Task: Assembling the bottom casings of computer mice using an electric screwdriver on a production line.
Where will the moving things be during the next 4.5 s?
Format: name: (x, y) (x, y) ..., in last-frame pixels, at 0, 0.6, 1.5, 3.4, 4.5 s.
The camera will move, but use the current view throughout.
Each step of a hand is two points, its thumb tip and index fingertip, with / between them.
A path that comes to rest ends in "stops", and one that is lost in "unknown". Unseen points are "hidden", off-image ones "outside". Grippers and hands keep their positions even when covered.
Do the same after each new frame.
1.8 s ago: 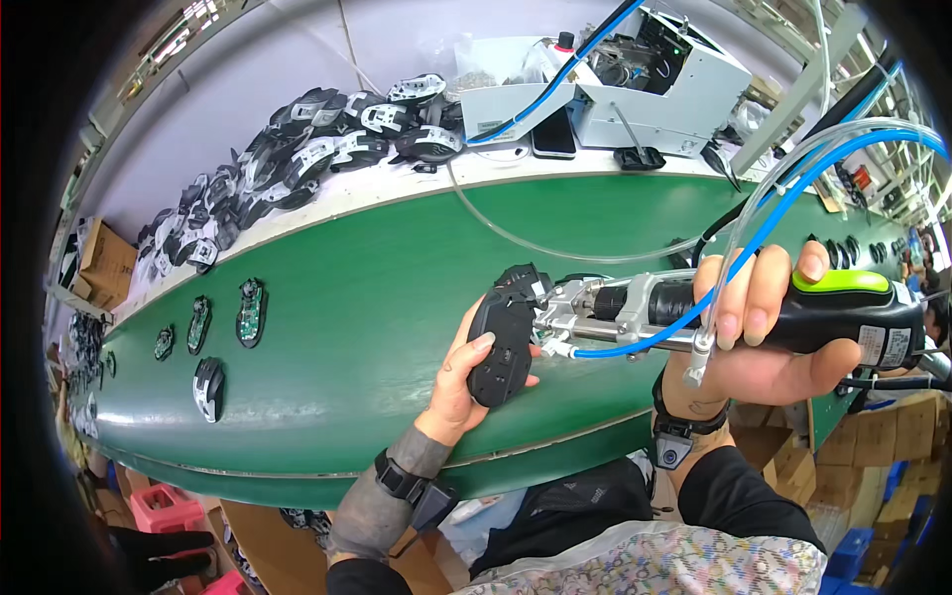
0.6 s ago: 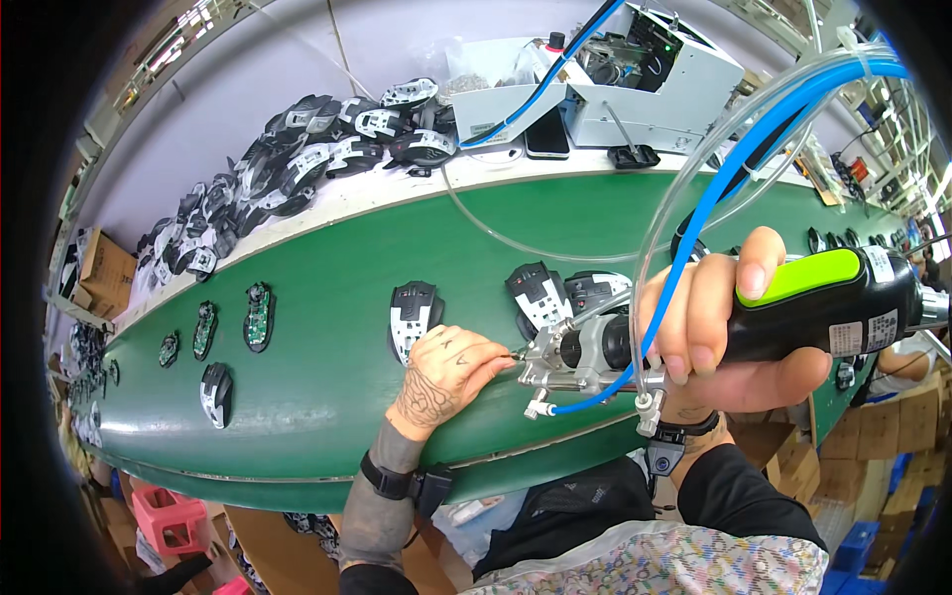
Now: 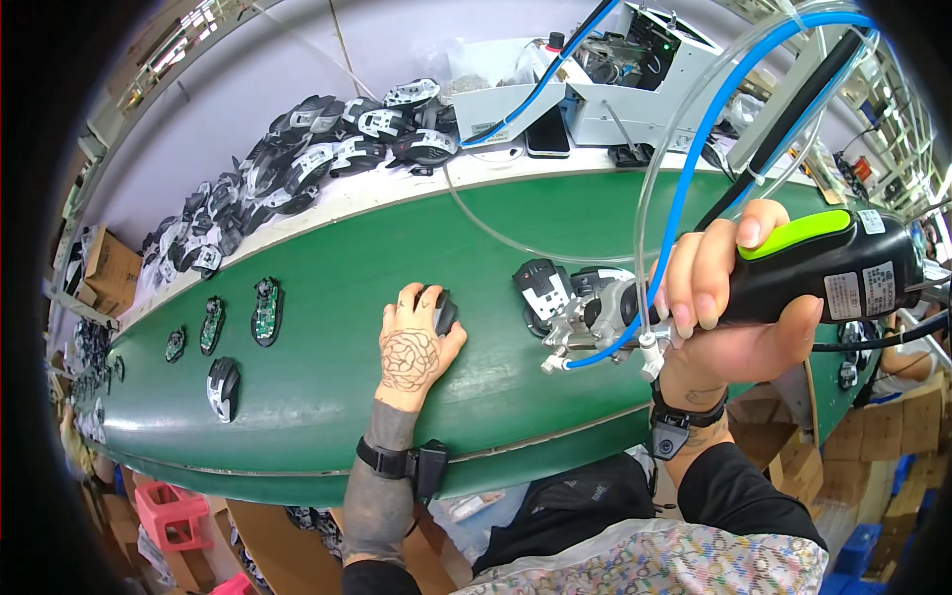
black and green electric screwdriver: (766, 275) (779, 305) (787, 293) (767, 340) (784, 385)
black and white computer mouse: (434, 312) (489, 354) (467, 348) (420, 323) (442, 333)
left hand: (452, 326)/(434, 287) (482, 344)/(492, 292) (451, 338)/(467, 282) (406, 310)/(403, 275) (427, 318)/(429, 288)
right hand: (837, 316)/(750, 226) (853, 366)/(795, 252) (865, 341)/(795, 227) (866, 409)/(803, 275) (867, 469)/(820, 326)

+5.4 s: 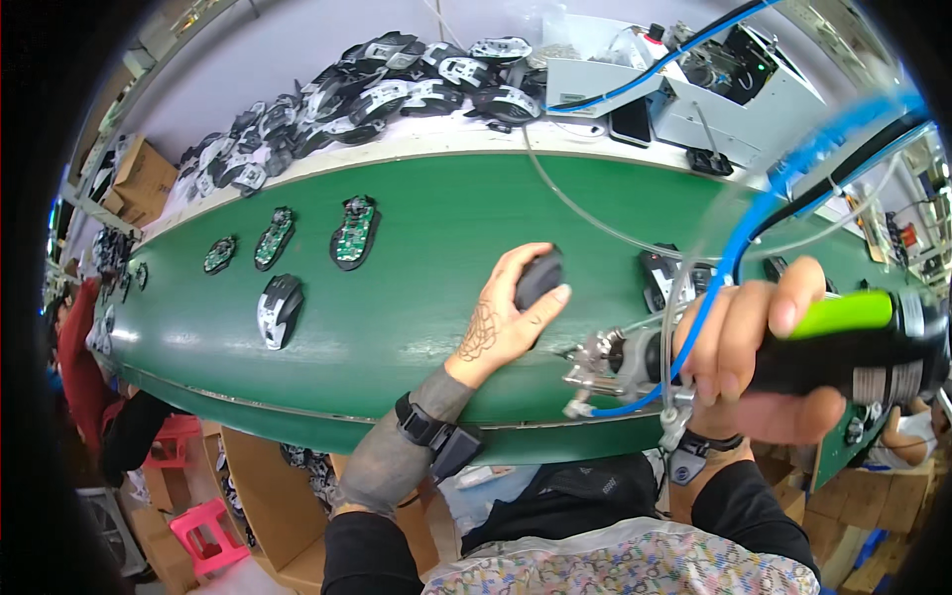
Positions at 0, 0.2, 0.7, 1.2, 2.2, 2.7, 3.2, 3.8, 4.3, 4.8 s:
black and green electric screwdriver: (796, 350) (792, 321) (840, 283) (826, 262) (835, 288) (825, 312) (829, 310) (829, 310) (831, 322) (812, 334)
black and white computer mouse: (538, 280) (623, 279) stops
black and white mouse shell: (280, 311) (280, 311) (304, 288) (364, 218) (604, 282) (593, 306) (592, 301) (593, 300) (552, 277) (553, 273)
black mouse base with circuit board: (354, 232) (354, 232) (354, 232) (417, 246) (576, 289) (580, 311) (574, 307) (573, 306) (534, 282) (535, 278)
left hand: (560, 296)/(545, 250) (478, 274)/(454, 235) (320, 292)/(291, 266) (383, 226)/(351, 195) (542, 274)/(551, 234) (563, 309)/(572, 257) (553, 298)/(563, 253) (546, 302)/(559, 247) (517, 272)/(519, 228) (510, 270)/(511, 221)
right hand: (839, 415)/(786, 305) (839, 368)/(769, 280) (806, 313)/(762, 238) (764, 294)/(759, 239) (875, 334)/(829, 239) (875, 371)/(847, 266) (877, 372)/(849, 266) (872, 366)/(840, 266) (880, 383)/(854, 272) (859, 400)/(817, 288)

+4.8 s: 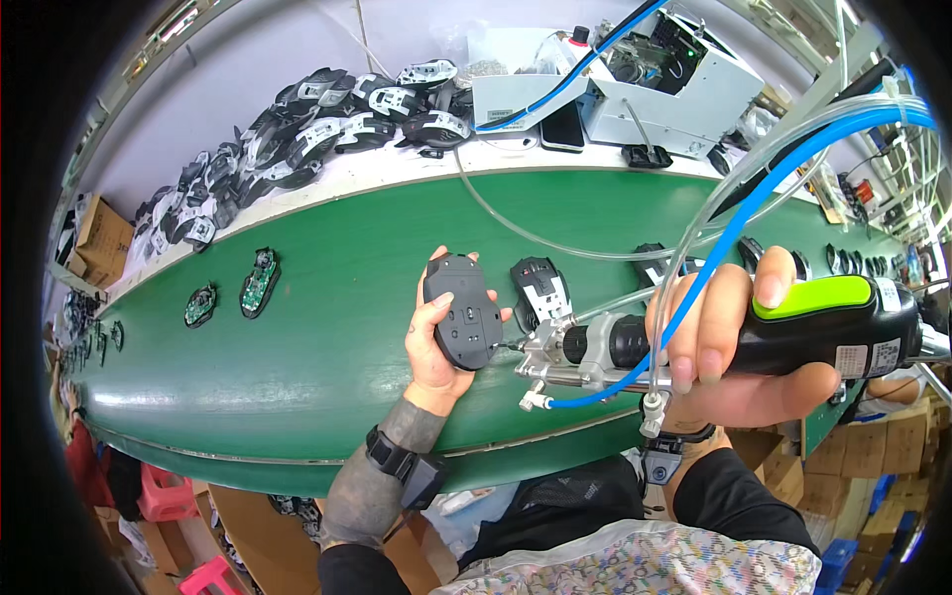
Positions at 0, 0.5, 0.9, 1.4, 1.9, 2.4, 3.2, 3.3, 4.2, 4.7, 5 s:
black and green electric screwdriver: (773, 332) (770, 337) (801, 352) (766, 363) (779, 365) (771, 352) (777, 257) (781, 254) (798, 259) (788, 257) (790, 251)
black and white mouse shell: (463, 311) (459, 317) (462, 308) (479, 323) (482, 328) (490, 330) (547, 301) stops
black mouse base with circuit board: (463, 311) (459, 316) (459, 307) (480, 322) (480, 326) (488, 327) hidden hidden hidden hidden hidden
black and white mouse shell: hidden hidden hidden hidden hidden hidden (291, 171) (292, 174) (373, 263) (299, 253) (303, 258)
left hand: (446, 301)/(445, 249) (437, 306)/(442, 254) (439, 295)/(441, 254) (464, 308)/(466, 263) (464, 310)/(467, 270) (466, 307)/(481, 274) (325, 194)/(302, 169) (310, 196)/(292, 172) (385, 284)/(353, 243) (309, 277)/(290, 236) (313, 288)/(293, 244)
right hand: (839, 394)/(773, 280) (830, 411)/(762, 304) (860, 425)/(818, 313) (829, 427)/(774, 318) (830, 446)/(766, 336) (814, 427)/(740, 327) (718, 273)/(728, 204) (713, 275)/(722, 207) (758, 281)/(727, 212) (746, 277)/(715, 211) (747, 263)/(719, 204)

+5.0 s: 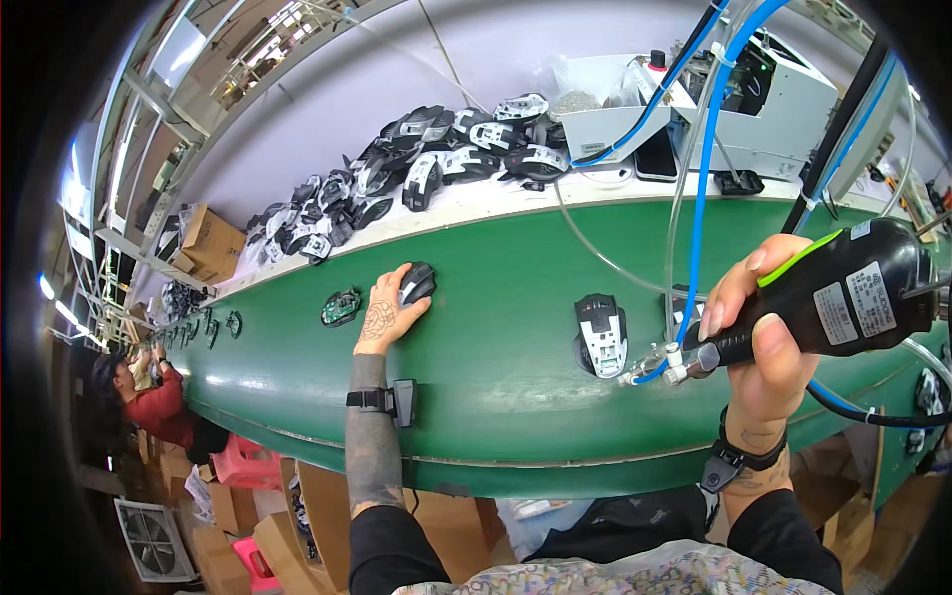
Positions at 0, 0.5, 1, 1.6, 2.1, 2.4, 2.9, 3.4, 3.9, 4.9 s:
black and green electric screwdriver: (818, 297) (819, 301) (819, 292) (800, 305) (799, 293) (802, 315) (776, 317) (775, 321) (780, 314) (746, 278)
black and white mouse shell: (416, 283) (429, 285) (434, 294) (434, 294) (434, 294) (434, 294) (434, 294) (434, 294) (434, 294) (464, 288)
black and white mouse shell: (421, 180) (421, 180) (421, 180) (421, 176) (415, 203) (359, 240) (321, 348) (342, 306) (358, 301) (367, 320)
left hand: (426, 305)/(408, 265) (429, 300)/(406, 262) (355, 322)/(337, 305) (417, 168)/(412, 184) (417, 176)/(404, 184) (378, 246)/(356, 224) (351, 360)/(332, 342) (359, 315)/(335, 289) (381, 308)/(354, 283) (477, 293)/(447, 256)
right hand: (766, 313)/(759, 251) (736, 324)/(759, 253) (721, 318)/(744, 245) (735, 322)/(738, 263) (742, 314)/(740, 261) (746, 338)/(741, 272) (735, 342)/(726, 272) (731, 342)/(725, 271) (722, 344)/(719, 273) (669, 310)/(685, 319)

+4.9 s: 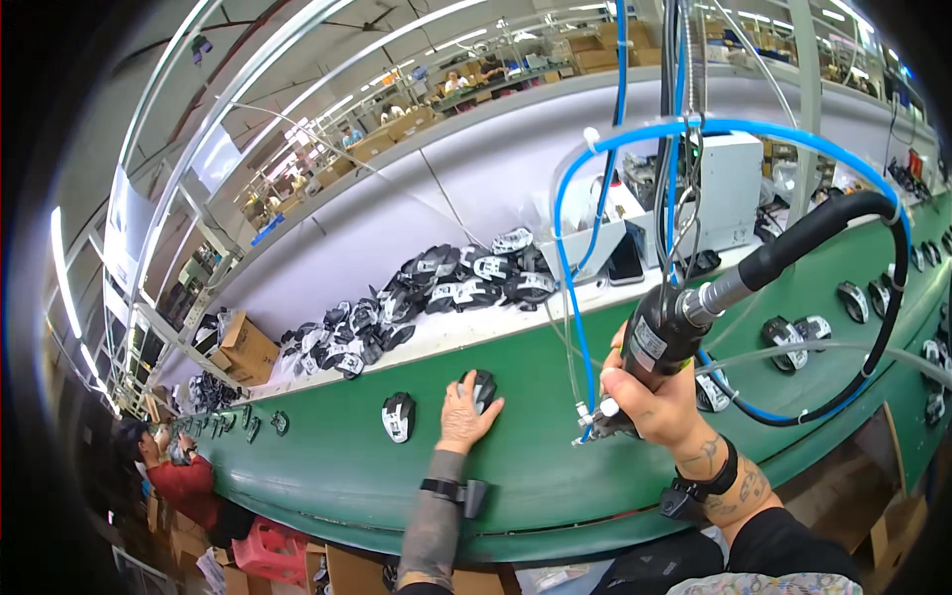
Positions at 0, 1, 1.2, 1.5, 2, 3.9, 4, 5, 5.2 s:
black and green electric screwdriver: (657, 339) (725, 352) (723, 357) (723, 359) (725, 353) (684, 384) (693, 385) (673, 397) (672, 390)
black and white mouse shell: (480, 391) (562, 416) (557, 420) (548, 426) (534, 415) (502, 413) (505, 414) (507, 420) (523, 416)
black mouse base with circuit board: hidden (594, 428) (595, 433) (596, 436) (581, 422) (564, 417) (563, 418) (577, 426) (590, 422)
left hand: (494, 400)/(467, 371) (582, 418)/(591, 388) (583, 423)/(594, 391) (585, 427)/(598, 395) (567, 410)/(580, 385) (548, 406)/(556, 379) (549, 405)/(556, 381) (562, 413)/(571, 390) (587, 413)/(583, 388)
right hand: (605, 373)/(619, 377) (770, 369)/(710, 318) (770, 374)/(707, 320) (769, 379)/(711, 327) (769, 366)/(711, 315) (733, 404)/(668, 354) (743, 407)/(676, 352) (723, 427)/(661, 376) (717, 414)/(661, 370)

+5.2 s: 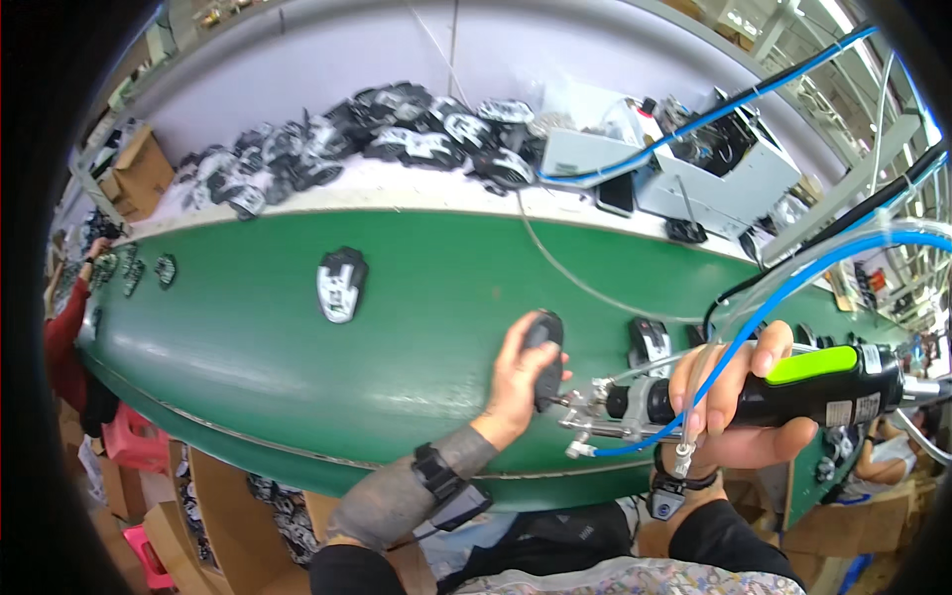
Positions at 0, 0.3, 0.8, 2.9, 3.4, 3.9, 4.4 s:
black and green electric screwdriver: (773, 390) (800, 366) (801, 362) (799, 371) (804, 377) (790, 403) (780, 414)
black and white mouse shell: (543, 358) (602, 357) stops
black and white mouse shell: (341, 284) (341, 284) (418, 299) (596, 368) (606, 376) (569, 361) (575, 367)
left hand: (547, 348)/(541, 313) (460, 301)/(428, 262) (425, 313)/(399, 273) (525, 344)/(542, 312) (525, 350)/(549, 310) (523, 343)/(533, 314) (524, 346)/(541, 326)
right hand: (819, 435)/(766, 361) (800, 404)/(756, 343) (796, 390)/(751, 330) (831, 404)/(799, 330) (834, 416)/(803, 341) (827, 452)/(797, 364) (813, 467)/(778, 382)

